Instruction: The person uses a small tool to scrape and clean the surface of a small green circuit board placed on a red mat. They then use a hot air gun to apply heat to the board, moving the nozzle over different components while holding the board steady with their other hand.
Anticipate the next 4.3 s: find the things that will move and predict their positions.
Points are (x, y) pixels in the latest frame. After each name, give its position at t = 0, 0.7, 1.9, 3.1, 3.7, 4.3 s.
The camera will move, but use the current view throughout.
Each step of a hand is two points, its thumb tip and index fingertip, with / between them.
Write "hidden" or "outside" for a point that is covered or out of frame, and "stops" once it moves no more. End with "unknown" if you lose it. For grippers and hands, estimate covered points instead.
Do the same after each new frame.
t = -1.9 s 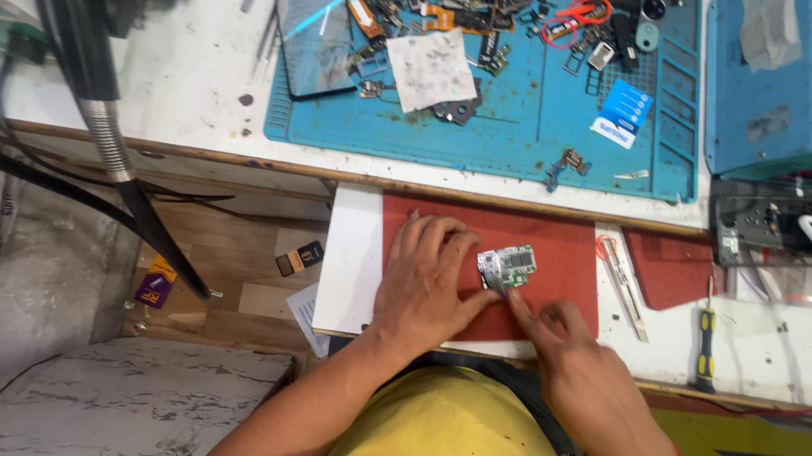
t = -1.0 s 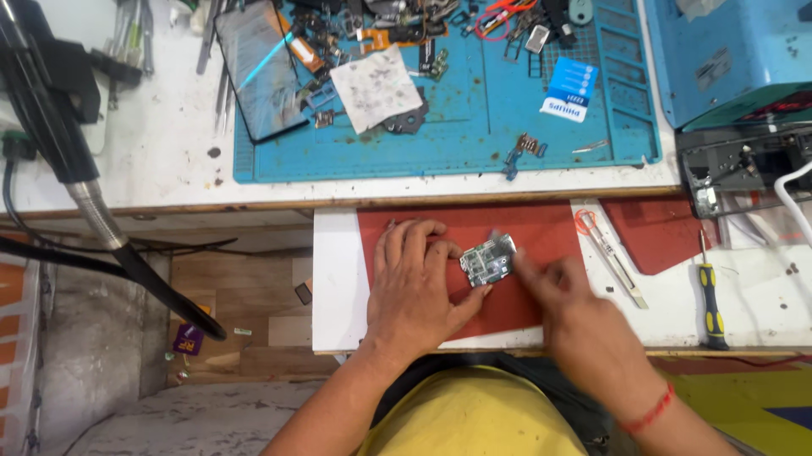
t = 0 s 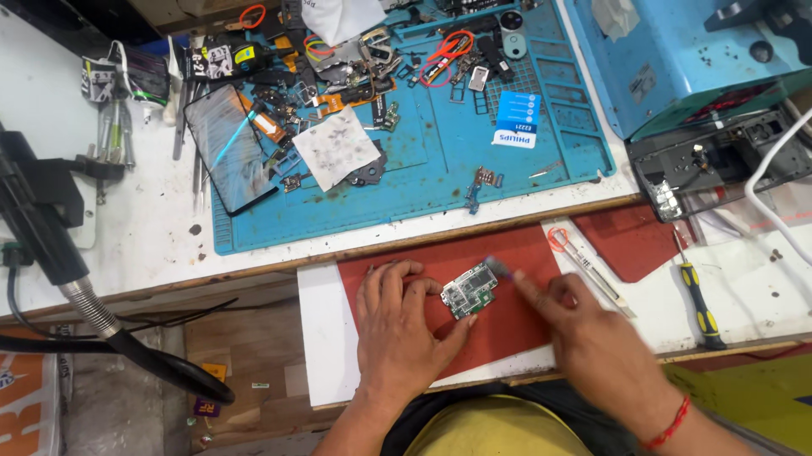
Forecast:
small purple toothbrush: (513, 277) (494, 297) (496, 281) (481, 302) (486, 301) (476, 295)
right hand: (560, 322)/(519, 269) (545, 342)/(498, 287) (543, 331)/(505, 274) (531, 352)/(479, 290) (533, 335)/(484, 288) (525, 333)/(476, 285)

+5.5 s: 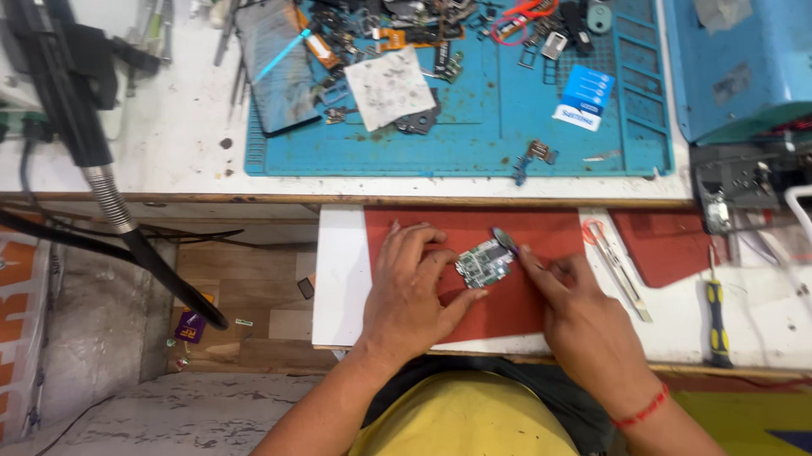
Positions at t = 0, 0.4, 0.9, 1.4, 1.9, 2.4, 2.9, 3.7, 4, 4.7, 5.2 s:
small purple toothbrush: (519, 253) (515, 260) (520, 251) (522, 252) (494, 260) (504, 255) (487, 275) (495, 271) (513, 247) (499, 280) (497, 276)
right hand: (556, 300)/(526, 251) (552, 309)/(519, 254) (557, 302)/(527, 244) (562, 304)/(527, 246) (541, 311)/(502, 257) (544, 309)/(513, 255) (541, 325)/(492, 264) (541, 319)/(499, 264) (552, 294)/(520, 238) (538, 324)/(497, 277) (543, 323)/(505, 270)

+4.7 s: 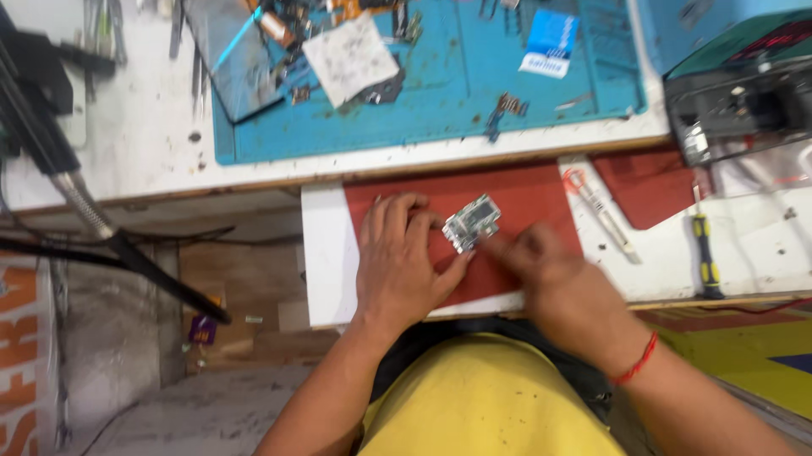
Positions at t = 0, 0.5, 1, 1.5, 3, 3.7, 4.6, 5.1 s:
small purple toothbrush: (488, 241) (486, 237) (490, 223) (494, 210) (494, 248) (483, 235) (482, 221) (481, 228)
right hand: (531, 279)/(486, 238) (535, 277)/(494, 230) (525, 273)/(493, 226) (536, 257)/(499, 210) (535, 288)/(495, 236) (523, 282)/(480, 231) (521, 272)/(480, 229) (524, 268)/(478, 223)

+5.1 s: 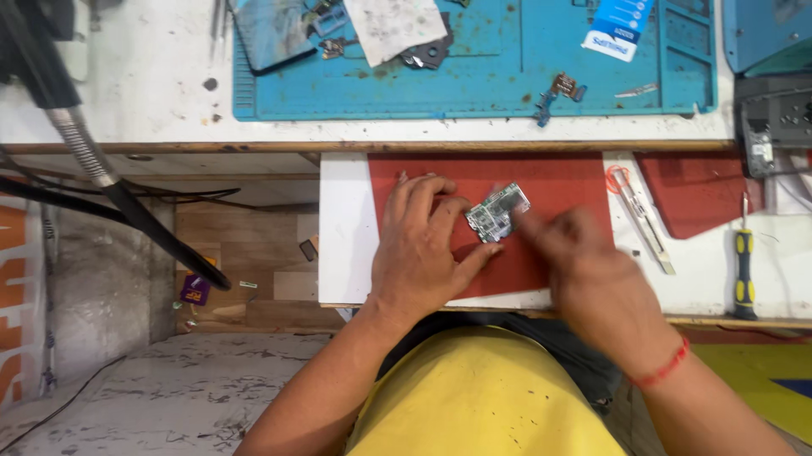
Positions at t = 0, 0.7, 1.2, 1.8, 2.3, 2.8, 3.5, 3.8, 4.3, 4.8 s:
small green circuit board: (497, 213) (498, 213) (497, 215) (496, 206) (499, 208) (495, 209) (502, 213) (503, 213) (501, 214) (530, 203)
small purple toothbrush: (515, 220) (509, 216) (540, 199) (493, 232) (523, 227) (501, 237) (516, 212) (522, 231) (505, 211) (531, 228)
utility knife with orange end: (641, 219) (641, 219) (641, 219) (641, 219) (641, 219) (641, 219) (641, 219) (641, 219) (641, 219) (617, 179)
left hand: (495, 250)/(465, 207) (494, 250)/(465, 201) (494, 251)/(464, 204) (487, 245)/(467, 196) (497, 244)/(468, 207) (485, 245)/(463, 199) (491, 248)/(467, 200) (491, 246)/(464, 194) (492, 245)/(463, 193) (505, 251)/(485, 182)
right hand: (558, 268)/(513, 215) (564, 269)/(520, 217) (576, 255)/(533, 203) (552, 269)/(508, 221) (579, 274)/(534, 214) (559, 279)/(510, 222) (561, 259)/(517, 207) (568, 267)/(519, 211) (582, 220)/(514, 193) (595, 229)/(528, 211)

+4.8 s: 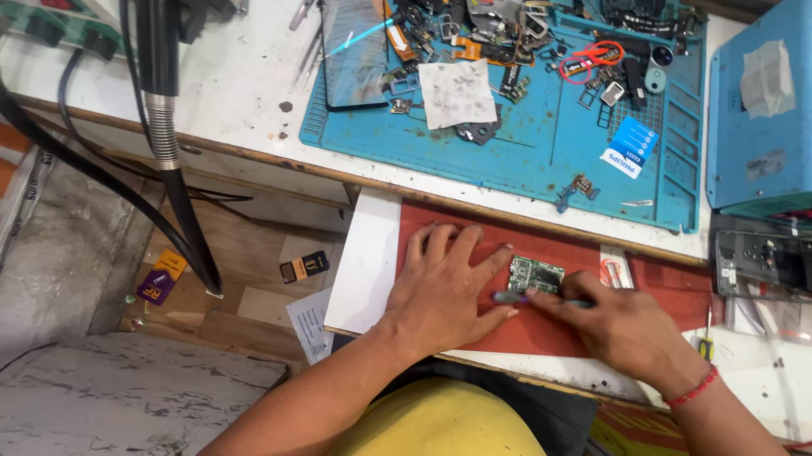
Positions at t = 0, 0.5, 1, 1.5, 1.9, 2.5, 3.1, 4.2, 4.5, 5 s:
small green circuit board: (535, 277) (530, 294) (528, 300) (525, 293) (520, 299) (504, 296) (498, 285) stops
small purple toothbrush: (528, 299) (532, 315) (529, 321) (531, 304) (555, 290) (537, 298) (561, 300) (508, 301) stops
utility knife with orange end: (615, 275) (614, 322) stops
left hand: (510, 314)/(506, 250) (515, 320)/(494, 272) (513, 326)/(499, 277) (507, 315)/(487, 283) (509, 324)/(496, 274) (494, 320)/(474, 278) (491, 315)/(474, 280) stops
right hand: (581, 313)/(530, 283) (566, 363)/(538, 302) (552, 366)/(538, 310) (559, 353)/(542, 294) (568, 347)/(554, 291) (567, 351)/(544, 290) (569, 358)/(565, 301) (541, 358)/(515, 295) (542, 345)/(515, 283) (546, 342)/(515, 291)

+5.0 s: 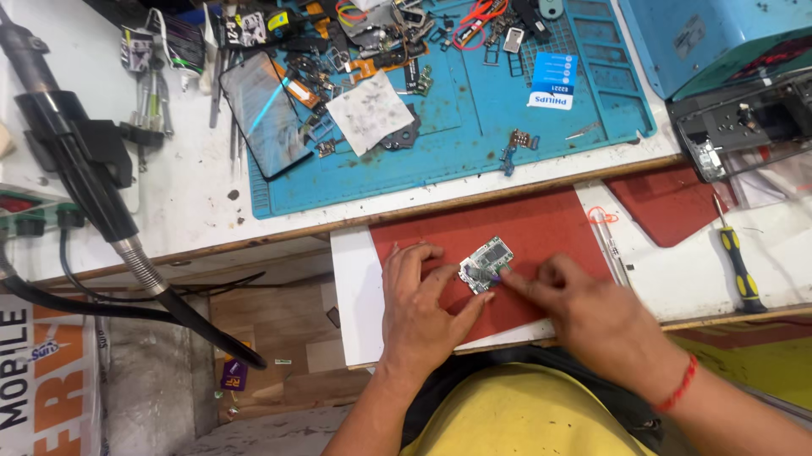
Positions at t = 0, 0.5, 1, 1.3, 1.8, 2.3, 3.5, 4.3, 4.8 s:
small purple toothbrush: (497, 277) (506, 272) (509, 255) (514, 250) (509, 271) (513, 255) (504, 259) (499, 275) (511, 285)
right hand: (555, 298)/(505, 262) (557, 306)/(510, 262) (553, 290)/(509, 245) (563, 300)/(512, 257) (561, 303)/(515, 253) (555, 291)/(517, 247) (555, 311)/(500, 264) (547, 308)/(498, 264) (561, 310)/(508, 264)

